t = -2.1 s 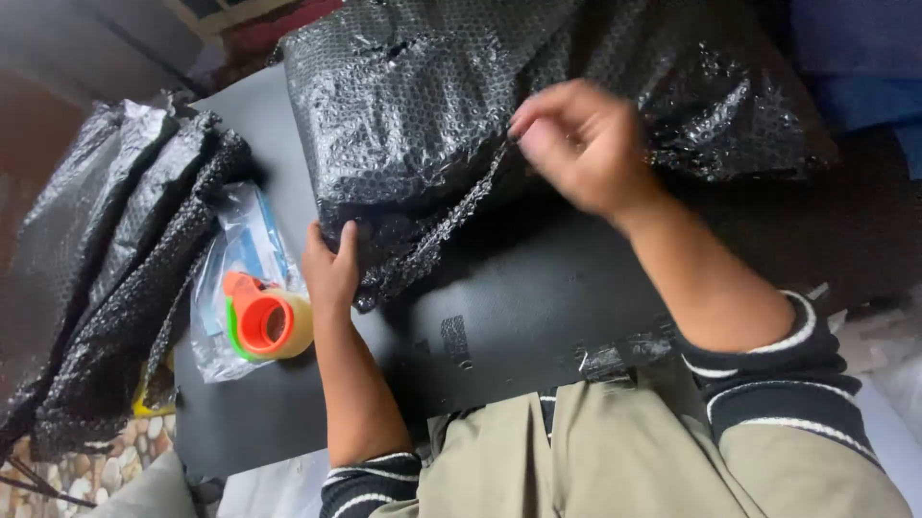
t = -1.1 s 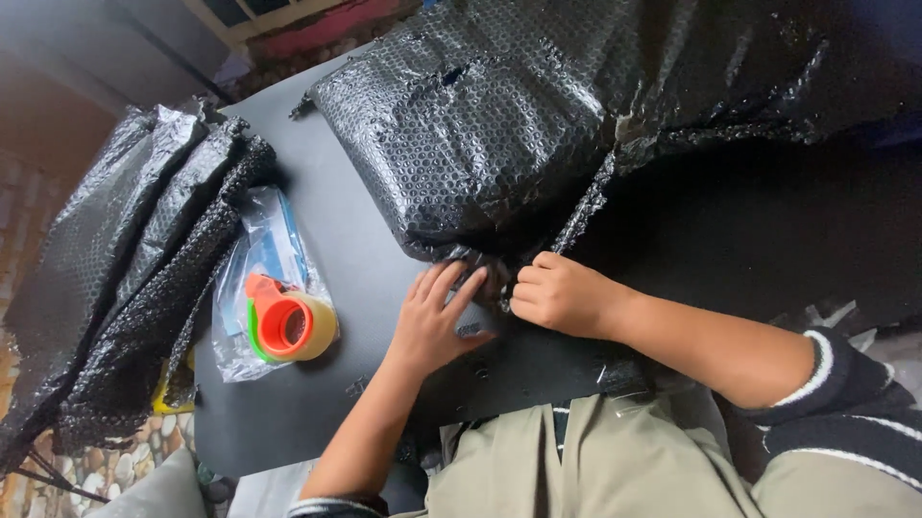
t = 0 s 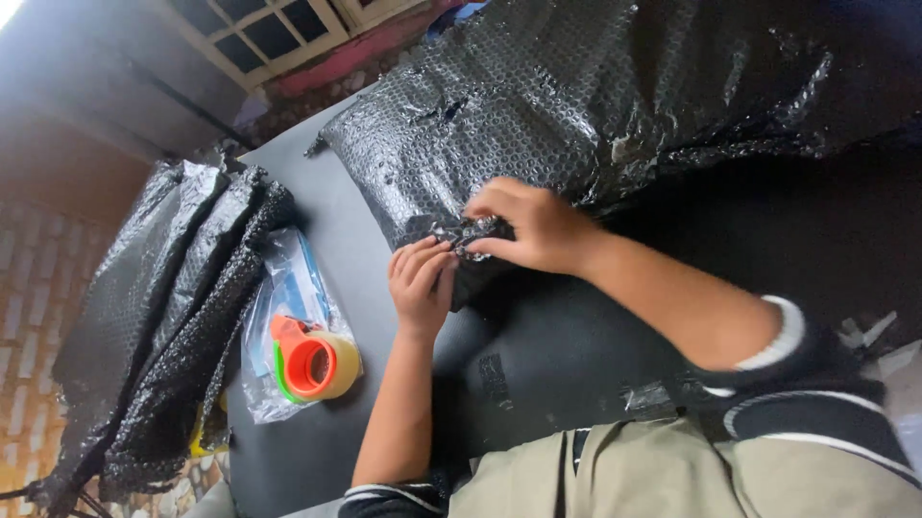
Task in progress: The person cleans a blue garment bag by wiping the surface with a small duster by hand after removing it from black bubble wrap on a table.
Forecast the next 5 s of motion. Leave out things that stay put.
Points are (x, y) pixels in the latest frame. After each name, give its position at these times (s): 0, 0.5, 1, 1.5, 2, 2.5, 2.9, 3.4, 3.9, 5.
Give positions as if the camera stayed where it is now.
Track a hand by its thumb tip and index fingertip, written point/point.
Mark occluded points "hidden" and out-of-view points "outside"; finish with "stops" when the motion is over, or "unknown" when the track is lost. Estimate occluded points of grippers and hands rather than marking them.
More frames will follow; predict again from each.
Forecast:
black bubble-wrapped package: (569, 108) (573, 121) (565, 133) (561, 132) (555, 122) (551, 116) (558, 116) (548, 118) (509, 146) (504, 135)
strip of clear tape: hidden hidden (887, 385) (665, 322) (455, 248) (467, 255) (462, 256) hidden hidden hidden
left hand: (455, 257)/(452, 253) (443, 265)/(446, 267) (444, 266)/(445, 270) (444, 261)/(446, 265) (448, 259)/(448, 259) (448, 260)/(448, 258) (460, 270)/(449, 257) (417, 260)/(404, 239) (395, 264)/(375, 244) (617, 284)/(618, 289)
right hand: (475, 245)/(475, 214) outside (907, 357)/(919, 362) (701, 329)/(698, 314) (469, 229)/(481, 252) (477, 257)/(477, 259) (465, 258)/(458, 238) (655, 148)/(655, 119) (694, 250)/(715, 234) (619, 310)/(622, 260)

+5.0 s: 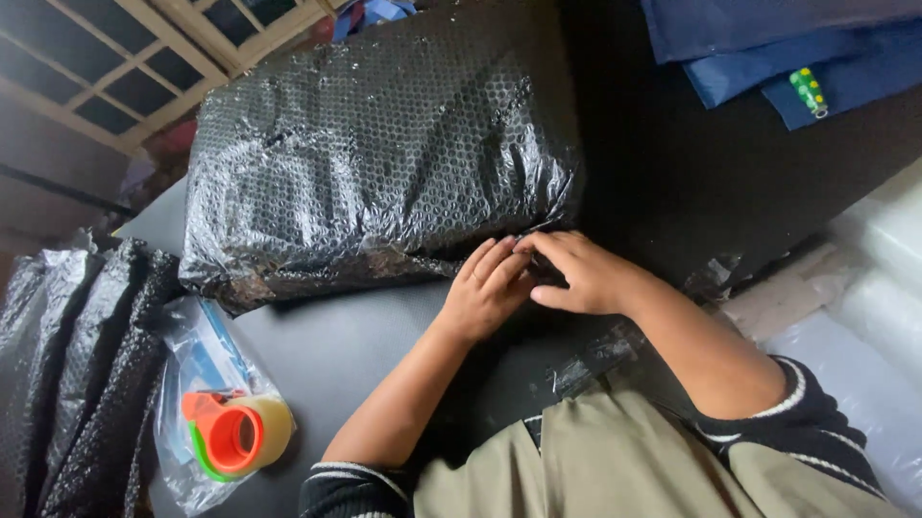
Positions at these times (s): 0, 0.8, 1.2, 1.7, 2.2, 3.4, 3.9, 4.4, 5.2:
black bubble-wrapped package: (389, 158) (411, 147) (411, 158) (439, 165) (393, 184) (385, 180) (389, 187) (382, 190) (363, 235)
blue garment bag with strap handle: (372, 14) (374, 15) (374, 20) (374, 20) (374, 20) (374, 20) (374, 20) (371, 25) (464, 59)
strip of clear tape: hidden hidden hidden (708, 308) (681, 306) (532, 218) (533, 228) (541, 240) hidden
left hand: (529, 275)/(531, 279) (544, 257)/(548, 254) (569, 273)/(568, 231) (560, 267)/(566, 229) (586, 286)/(566, 229) (589, 291)/(572, 258) (566, 329)/(551, 325) (497, 311)/(420, 269) (450, 393)/(356, 353)
right hand: (534, 300)/(527, 252) (561, 216)/(573, 223) (619, 189)/(614, 188) (740, 313)/(733, 313) (700, 292)/(700, 315) (532, 230)/(530, 211) (528, 249)/(520, 208) (544, 157)/(528, 120) (561, 185)/(577, 166)

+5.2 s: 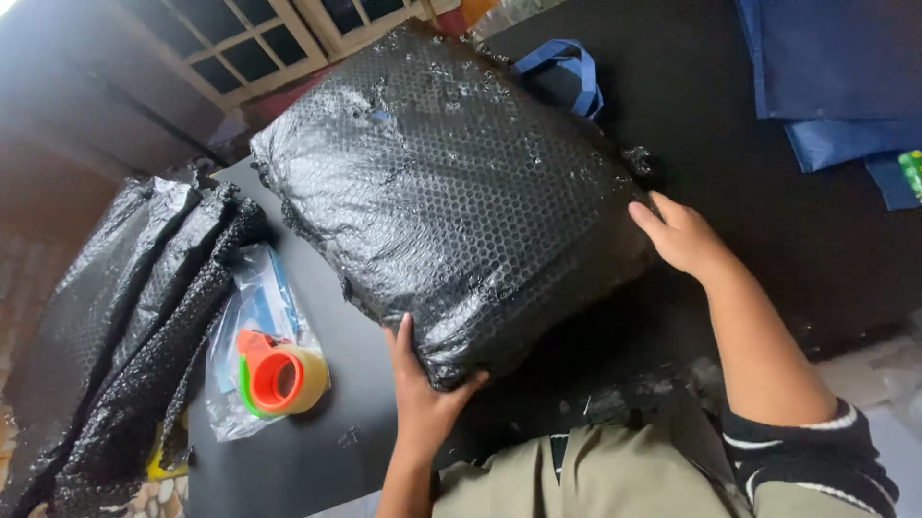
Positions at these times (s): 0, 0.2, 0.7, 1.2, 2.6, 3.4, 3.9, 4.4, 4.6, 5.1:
black bubble-wrapped package: (454, 201) (477, 192) (517, 188) (504, 199) (471, 204) stops
orange tape dispenser with tape roll: (279, 374) (279, 374) (279, 374) (279, 374) (273, 377) (466, 366) (535, 321) (536, 326) (538, 327) (542, 320)
blue garment bag with strap handle: (569, 69) (620, 79) (698, 261) (530, 370) (471, 345) stops
left hand: (484, 378)/(405, 318) (444, 357)/(394, 290) (510, 334)/(493, 270) (384, 336)/(376, 279) (321, 413)/(291, 407) (445, 436)/(425, 387) (539, 378)/(538, 336) (540, 385)/(542, 351) (542, 386)/(540, 350) (544, 372)/(538, 332)
right hand: (635, 206)/(654, 192) (649, 257)/(664, 279) (548, 413)/(513, 380) (666, 308)/(653, 272) (743, 295)/(727, 277) (569, 339)/(531, 280) (540, 298)/(544, 268) (549, 307)/(556, 265) (555, 301)/(561, 292) (559, 295)/(565, 298)

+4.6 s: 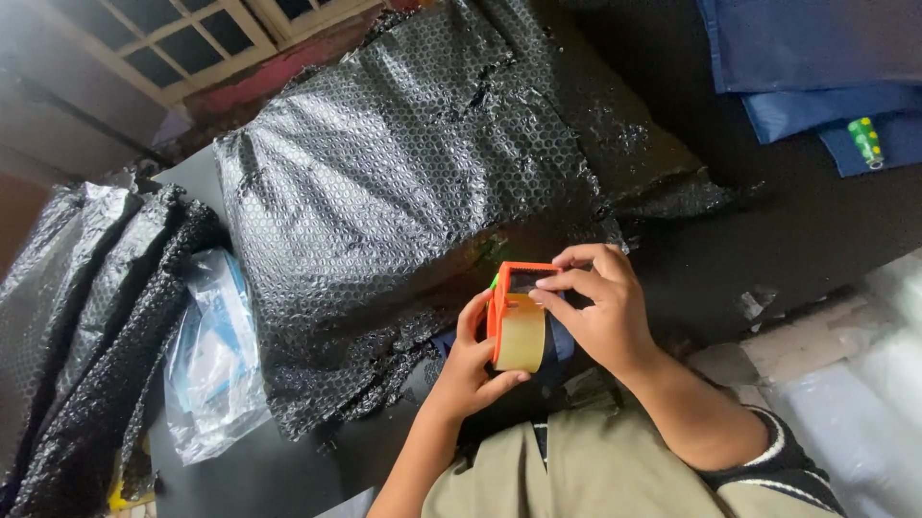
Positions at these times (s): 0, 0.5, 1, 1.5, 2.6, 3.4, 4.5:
orange tape dispenser with tape roll: (520, 317) (523, 311) (522, 315) (523, 324) (533, 343) (537, 335) (182, 395)
strip of clear tape: hidden hidden hidden hidden (603, 305) (586, 261) (629, 220)
left hand: (528, 376)/(523, 340) (529, 362)/(520, 322) (524, 373)/(508, 353) (531, 373)/(514, 353) (526, 392)/(485, 370) (518, 380)/(507, 377) (230, 433)/(227, 438)
right hand: (536, 289)/(542, 279) (540, 282)/(547, 285) (543, 289)/(556, 293) (544, 304)/(563, 316) (611, 291)/(665, 293) (579, 228)/(610, 231) (667, 195)/(689, 188)

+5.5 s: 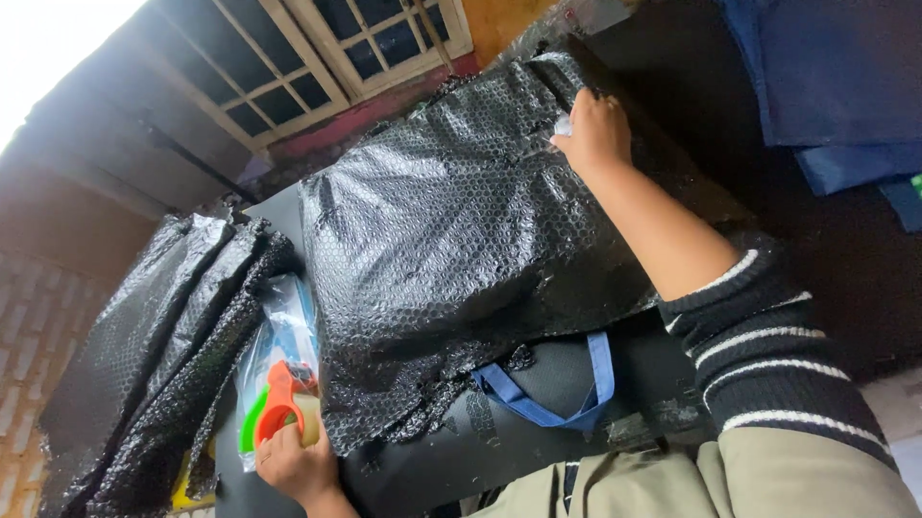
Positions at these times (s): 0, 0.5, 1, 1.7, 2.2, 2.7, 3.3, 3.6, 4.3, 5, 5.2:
blue garment bag with strap handle: (555, 410) (555, 410) (555, 410) (555, 410) (555, 410) (545, 397) (530, 336) (497, 213) hidden hidden hidden
strip of clear tape: (555, 132) (540, 149) (543, 147) (543, 132) stops
left hand: (317, 414)/(300, 432) (316, 417)/(296, 430) (312, 415)/(290, 425) (368, 399)/(353, 393) (506, 324)/(507, 323) (511, 338)/(516, 314) (447, 289)/(451, 282) (437, 295)/(438, 287) (515, 339)/(516, 338) (508, 365)/(503, 350) (501, 359)/(497, 355)
right hand: (552, 139)/(581, 113) (503, 214)/(521, 157) (502, 225)/(521, 150) (518, 327)/(505, 246) (564, 412)/(551, 358) (586, 414)/(563, 401) (547, 353)/(542, 322) (481, 204)/(484, 180) (634, 217)/(636, 191) (534, 341)/(542, 314) (538, 337)/(537, 313)

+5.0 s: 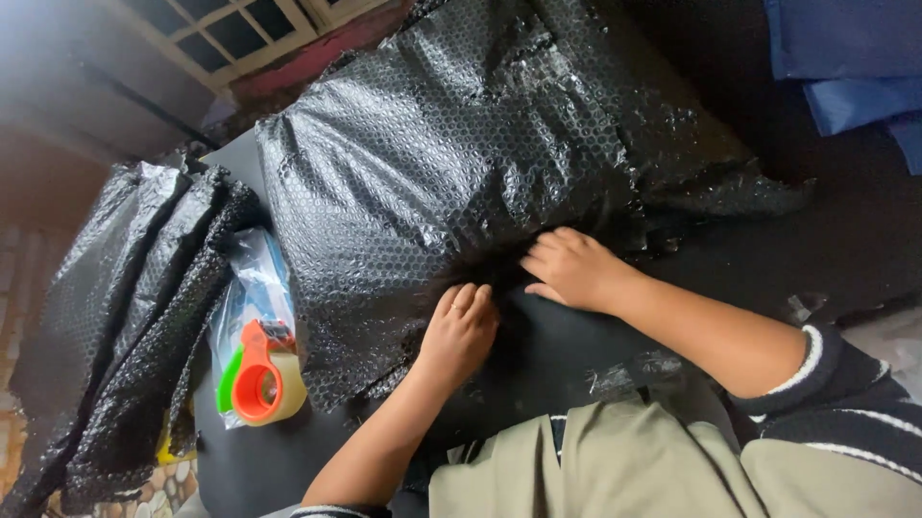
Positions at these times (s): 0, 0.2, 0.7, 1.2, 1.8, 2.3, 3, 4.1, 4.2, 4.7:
black bubble-wrapped package: (483, 165) (485, 167) (486, 162) (491, 145) (459, 121) (431, 122) (438, 120) (464, 133) (461, 139) (470, 150)
left hand: (495, 317)/(490, 302) (488, 312)/(484, 307) (462, 276)/(466, 269) (449, 239)/(450, 232) (434, 220)/(432, 213) (436, 222)/(434, 212) (437, 224)/(433, 213) (275, 292)/(230, 270) (259, 316)/(218, 307) (543, 278)/(543, 238)
right hand: (521, 292)/(530, 264) (525, 288)/(525, 263) (520, 303)/(516, 262) (549, 243)/(560, 250) (529, 212)/(537, 215) (525, 213)/(536, 214) (526, 214)/(536, 215) (530, 221)/(540, 214) (533, 232)/(543, 220) (810, 259)/(802, 245)

